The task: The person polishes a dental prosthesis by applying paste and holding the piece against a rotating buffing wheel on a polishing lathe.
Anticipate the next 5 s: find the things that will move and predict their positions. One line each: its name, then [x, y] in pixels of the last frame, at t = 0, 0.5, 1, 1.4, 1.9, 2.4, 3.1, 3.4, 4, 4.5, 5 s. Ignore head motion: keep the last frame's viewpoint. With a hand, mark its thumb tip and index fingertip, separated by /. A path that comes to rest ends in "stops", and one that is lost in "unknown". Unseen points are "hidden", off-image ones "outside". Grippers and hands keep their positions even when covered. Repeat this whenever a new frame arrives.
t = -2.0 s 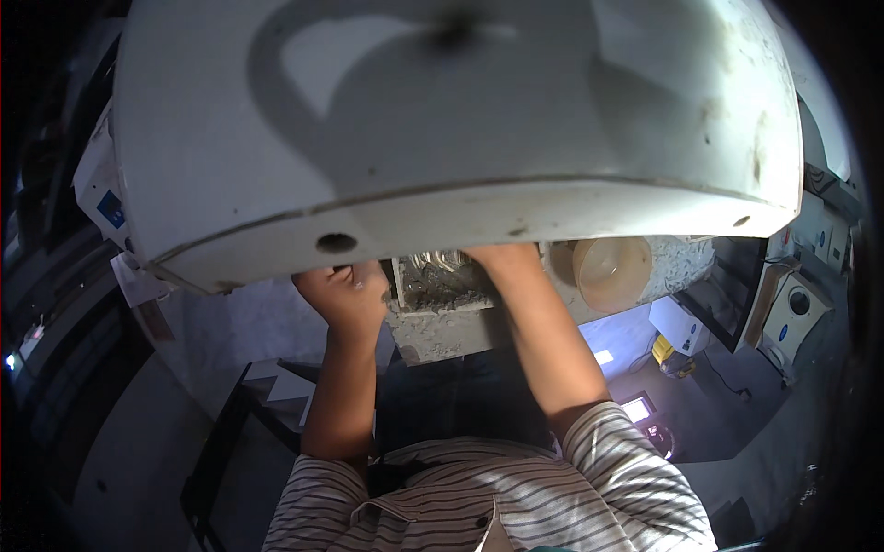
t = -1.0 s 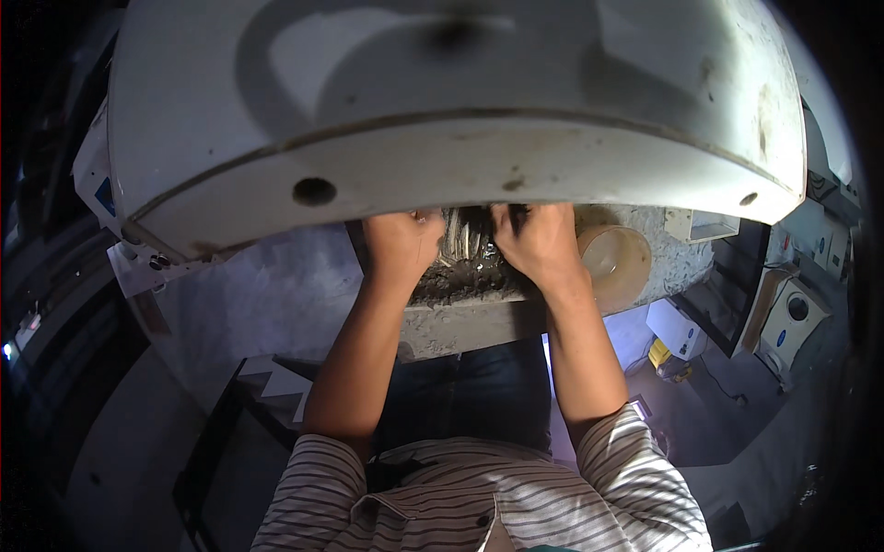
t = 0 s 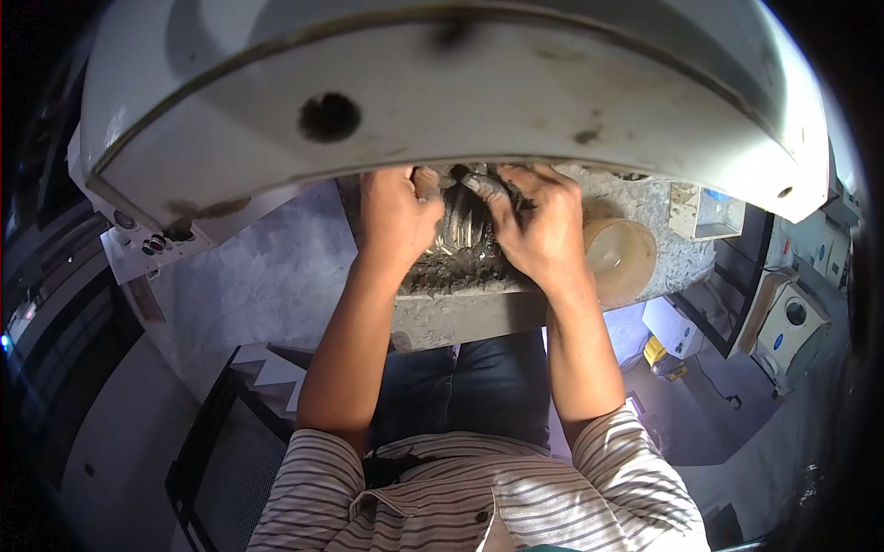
left hand: [414, 167]/[432, 140] [427, 176]/[429, 165] [433, 176]/[430, 171] [421, 176]/[428, 171] [425, 171]/[429, 172] [424, 172]/[424, 163] [419, 181]/[425, 184] [426, 179]/[430, 167] [433, 193]/[434, 181] [440, 204]/[439, 191] [438, 210]/[442, 206]
right hand: [498, 185]/[498, 157] [509, 185]/[498, 151] [504, 180]/[495, 147] [508, 189]/[506, 158] [499, 191]/[491, 160] [496, 194]/[489, 170] [494, 197]/[486, 171] [498, 201]/[491, 174] [498, 204]/[497, 179] [500, 194]/[501, 177] [500, 194]/[499, 185]

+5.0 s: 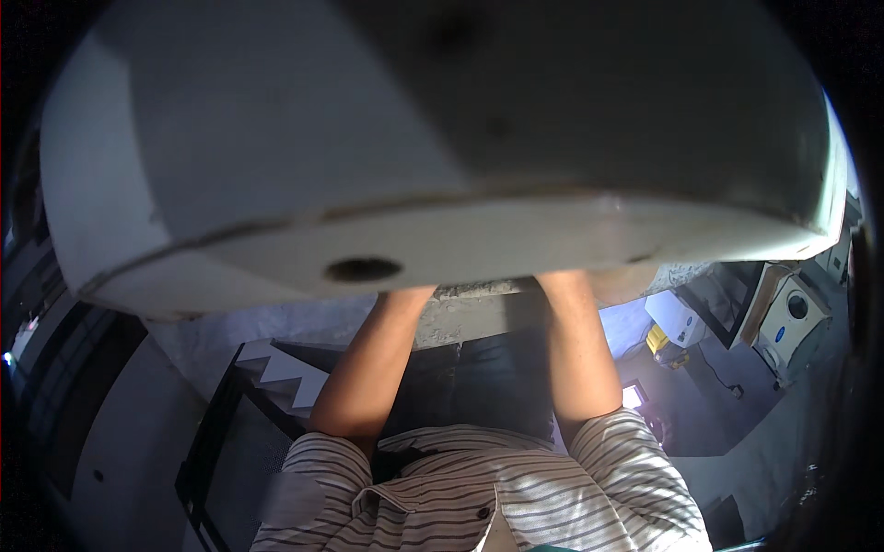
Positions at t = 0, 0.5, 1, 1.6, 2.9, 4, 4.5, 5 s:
pink denture with white teeth: hidden hidden [454, 184] [473, 176] hidden [472, 166] [463, 164] [438, 193]
left hand: [439, 211]/[444, 207] [441, 205]/[437, 182] [437, 177]/[431, 165] [451, 176]/[452, 162] [448, 189]/[445, 179] [445, 183]/[447, 161] [449, 181]/[451, 167] [405, 200]/[416, 180]
right hand: [502, 195]/[502, 186] [508, 193]/[505, 173] [505, 186]/[501, 162] [516, 182]/[518, 161] [507, 197]/[513, 174] [513, 194]/[512, 170] [509, 195]/[508, 172] [456, 257]/[475, 212]

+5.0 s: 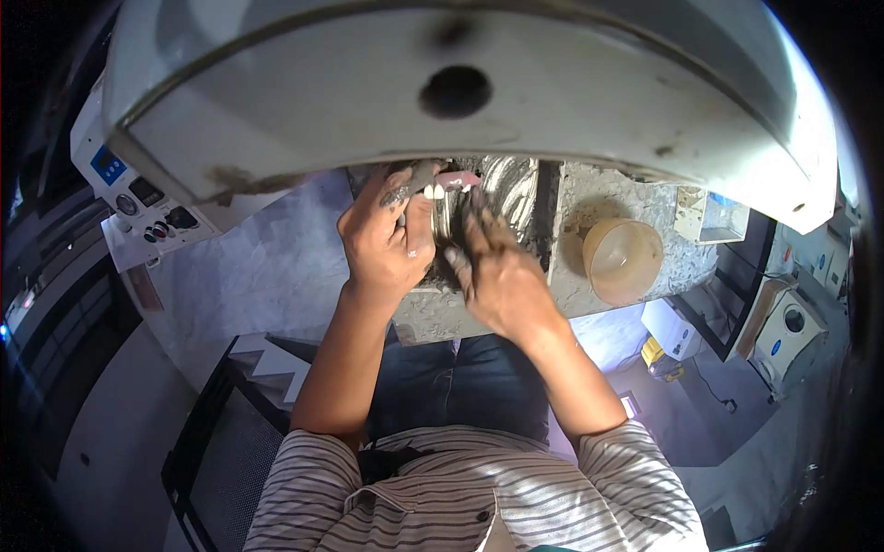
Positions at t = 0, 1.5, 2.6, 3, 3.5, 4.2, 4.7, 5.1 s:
pink denture with white teeth: [450, 182] [459, 177] [476, 163] [475, 160] [474, 156] [463, 174] [481, 164] [476, 166]
left hand: [417, 188]/[430, 168] [424, 178]/[434, 154] [454, 172]/[454, 175] [450, 172]/[450, 183] [462, 174]/[454, 178] [444, 183]/[445, 177] [464, 169]/[458, 174] [455, 172]/[447, 177]
right hand: [461, 251]/[482, 209] [511, 199]/[516, 153] [522, 189]/[512, 156] [517, 183]/[505, 159] [523, 177]/[513, 146] [533, 223]/[524, 164] [526, 178]/[515, 141] [523, 185]/[509, 153]

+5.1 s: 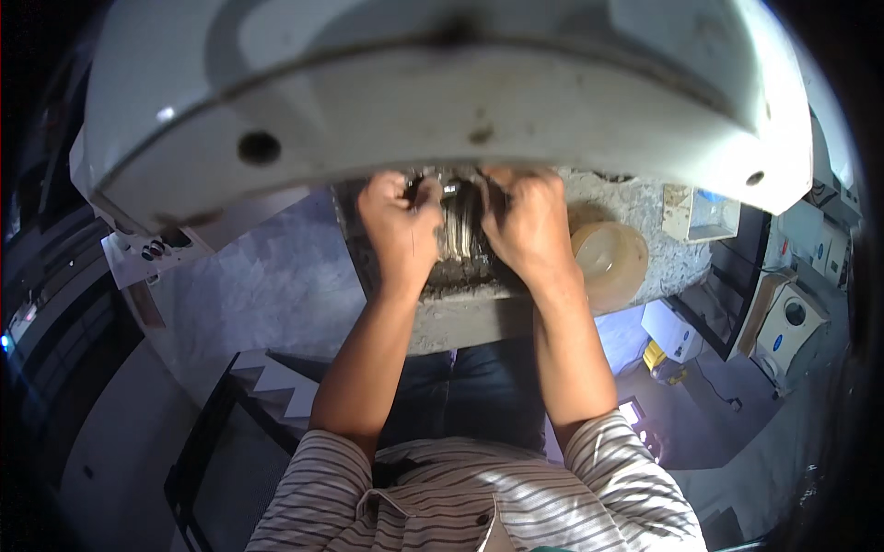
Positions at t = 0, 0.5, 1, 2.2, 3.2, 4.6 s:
pink denture with white teeth: [450, 179] [450, 183] [438, 171] [447, 164] [421, 213] hidden
left hand: [432, 186]/[422, 193] [435, 187]/[427, 191] [439, 184]/[444, 160] [436, 177]/[441, 160] [381, 212]/[387, 196] [425, 196]/[420, 181]
right hand: [498, 196]/[482, 164] [493, 190]/[484, 166] [485, 200]/[476, 169] [496, 195]/[485, 162] [423, 299]/[422, 269] [503, 216]/[501, 182]

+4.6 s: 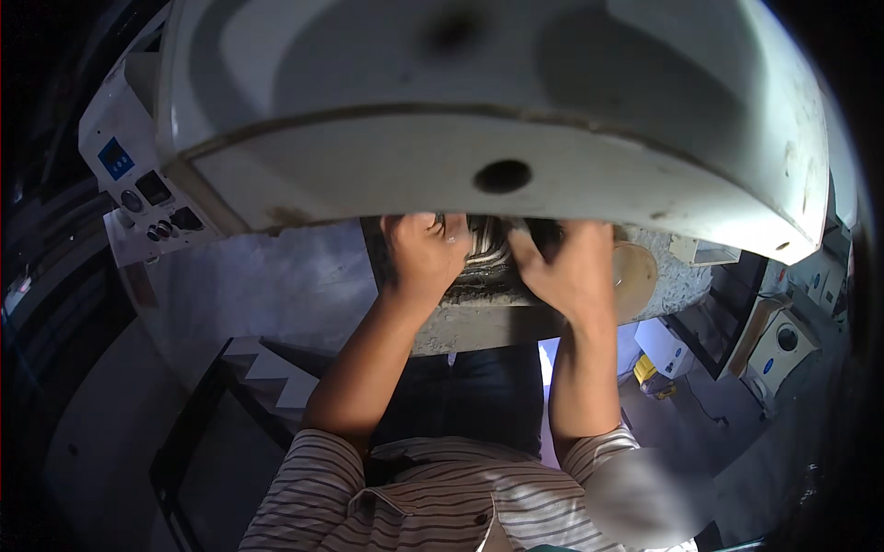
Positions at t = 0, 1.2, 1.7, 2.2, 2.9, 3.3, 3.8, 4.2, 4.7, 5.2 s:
pink denture with white teeth: hidden hidden hidden hidden hidden hidden [465, 212] [467, 218] [473, 205] [483, 189]
left hand: [454, 199]/[451, 184] [471, 201]/[465, 190] [483, 204]/[479, 198] [485, 198]/[476, 192] [478, 190]/[467, 184] [468, 188]/[458, 174] [442, 202]/[441, 193] [427, 202]/[432, 186] [442, 204]/[448, 196] [456, 180]/[462, 166]
right hand: [529, 227]/[531, 194] [523, 217]/[516, 183] [521, 205]/[516, 186] [517, 202]/[515, 184] [527, 196]/[524, 178] [522, 200]/[521, 182] [517, 228]/[516, 205] [476, 209]/[473, 194] [523, 265]/[513, 224] [519, 207]/[522, 187]

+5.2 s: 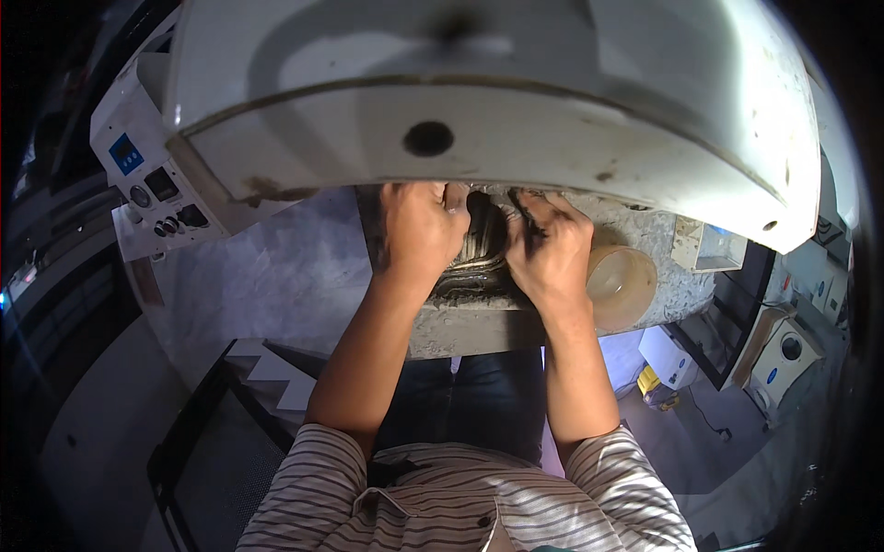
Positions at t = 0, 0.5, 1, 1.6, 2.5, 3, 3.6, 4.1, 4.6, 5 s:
pink denture with white teeth: [478, 189] [475, 182] [474, 178] [477, 171] [480, 172] [472, 185] [464, 194] [480, 188] [472, 200] [451, 209]
left hand: [452, 180]/[457, 166] [438, 178]/[438, 163] [434, 186]/[443, 167] [452, 178]/[449, 172] [451, 189]/[453, 172] [459, 208]/[461, 191] [454, 210]/[451, 209] [454, 196]/[451, 193] [452, 196]/[453, 196] [439, 207]/[445, 191]
right hand: [515, 207]/[517, 187] [498, 206]/[500, 184] [499, 205]/[504, 180] [515, 202]/[511, 169] [518, 195]/[506, 165] [523, 207]/[519, 179] [515, 195]/[510, 171] [512, 195]/[510, 174] [515, 205]/[514, 183] [499, 201]/[503, 174]

